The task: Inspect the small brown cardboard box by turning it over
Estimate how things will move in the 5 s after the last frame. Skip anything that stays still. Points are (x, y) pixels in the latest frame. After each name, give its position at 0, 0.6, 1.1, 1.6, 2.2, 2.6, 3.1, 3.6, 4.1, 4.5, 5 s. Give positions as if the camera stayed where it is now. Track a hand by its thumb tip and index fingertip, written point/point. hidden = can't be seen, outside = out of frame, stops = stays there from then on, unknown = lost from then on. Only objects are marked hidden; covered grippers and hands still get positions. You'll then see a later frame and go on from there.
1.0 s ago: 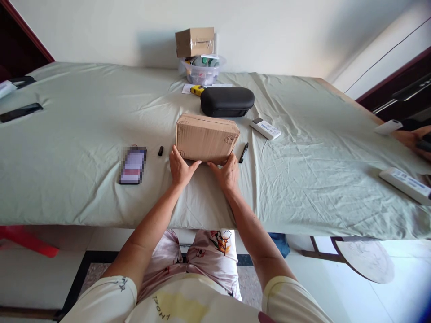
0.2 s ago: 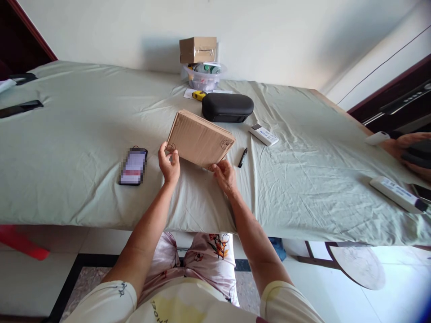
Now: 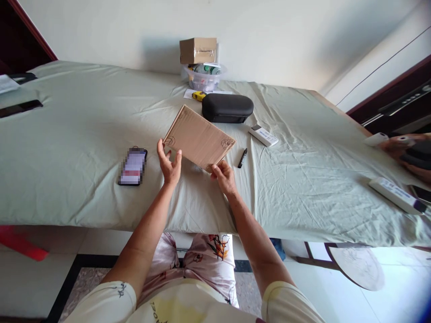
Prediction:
flat brown cardboard box with corner doodles: (199, 138) (200, 135) (207, 138) (205, 138) (211, 141) (211, 137) (216, 140) (208, 140) (209, 144) stops
left hand: (178, 150)/(162, 140) (205, 164)/(180, 143) (200, 161)/(186, 140) (187, 155)/(181, 148) (185, 155)/(184, 147) (197, 159)/(185, 144) (202, 165)/(195, 146) (188, 152)/(189, 147) (190, 153)/(188, 147) (189, 152)/(188, 146) (190, 152)/(186, 144)
right hand: (214, 164)/(215, 170) (206, 166)/(206, 169) (232, 155)/(230, 163) (220, 163)/(217, 158) (217, 170)/(224, 147) (211, 167)/(226, 150) (230, 158)/(246, 147) (236, 156)/(234, 159) (236, 156)/(234, 163) stops

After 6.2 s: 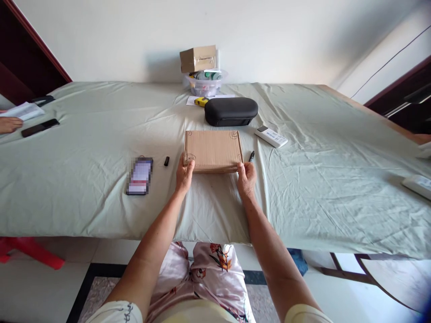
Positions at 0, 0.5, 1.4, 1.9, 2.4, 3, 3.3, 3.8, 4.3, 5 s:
left hand: (192, 159)/(190, 152) (193, 158)/(194, 157) (194, 158)/(194, 152) (196, 159)/(194, 153) (196, 159)/(194, 155) (197, 162)/(185, 152) (206, 170)/(210, 162) (205, 171)/(211, 161) (202, 170)/(207, 162) (193, 166)/(187, 160)
right hand: (240, 162)/(239, 169) (240, 161)/(240, 169) (242, 163)/(241, 169) (242, 163)/(242, 169) (242, 163)/(241, 169) (235, 164)/(244, 158) (217, 173)/(214, 163) (218, 172)/(213, 161) (240, 165)/(241, 158) (229, 169)/(236, 167)

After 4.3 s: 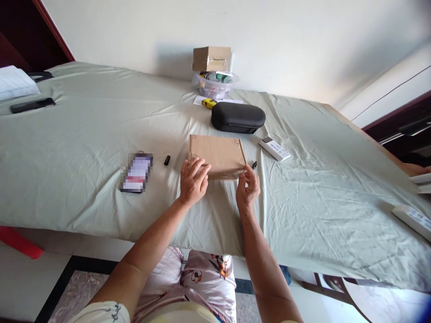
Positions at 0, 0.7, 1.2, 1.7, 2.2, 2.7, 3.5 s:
left hand: (203, 174)/(209, 166) (194, 168)/(188, 161) (190, 166)/(184, 160) (208, 176)/(184, 156) (207, 176)/(183, 155) (191, 176)/(184, 161) (195, 166)/(180, 150)
right hand: (242, 174)/(244, 166) (230, 175)/(237, 175) (226, 179)/(236, 169) (220, 176)/(248, 165) (220, 176)/(246, 165) (227, 176)/(235, 173) (233, 174)/(236, 162)

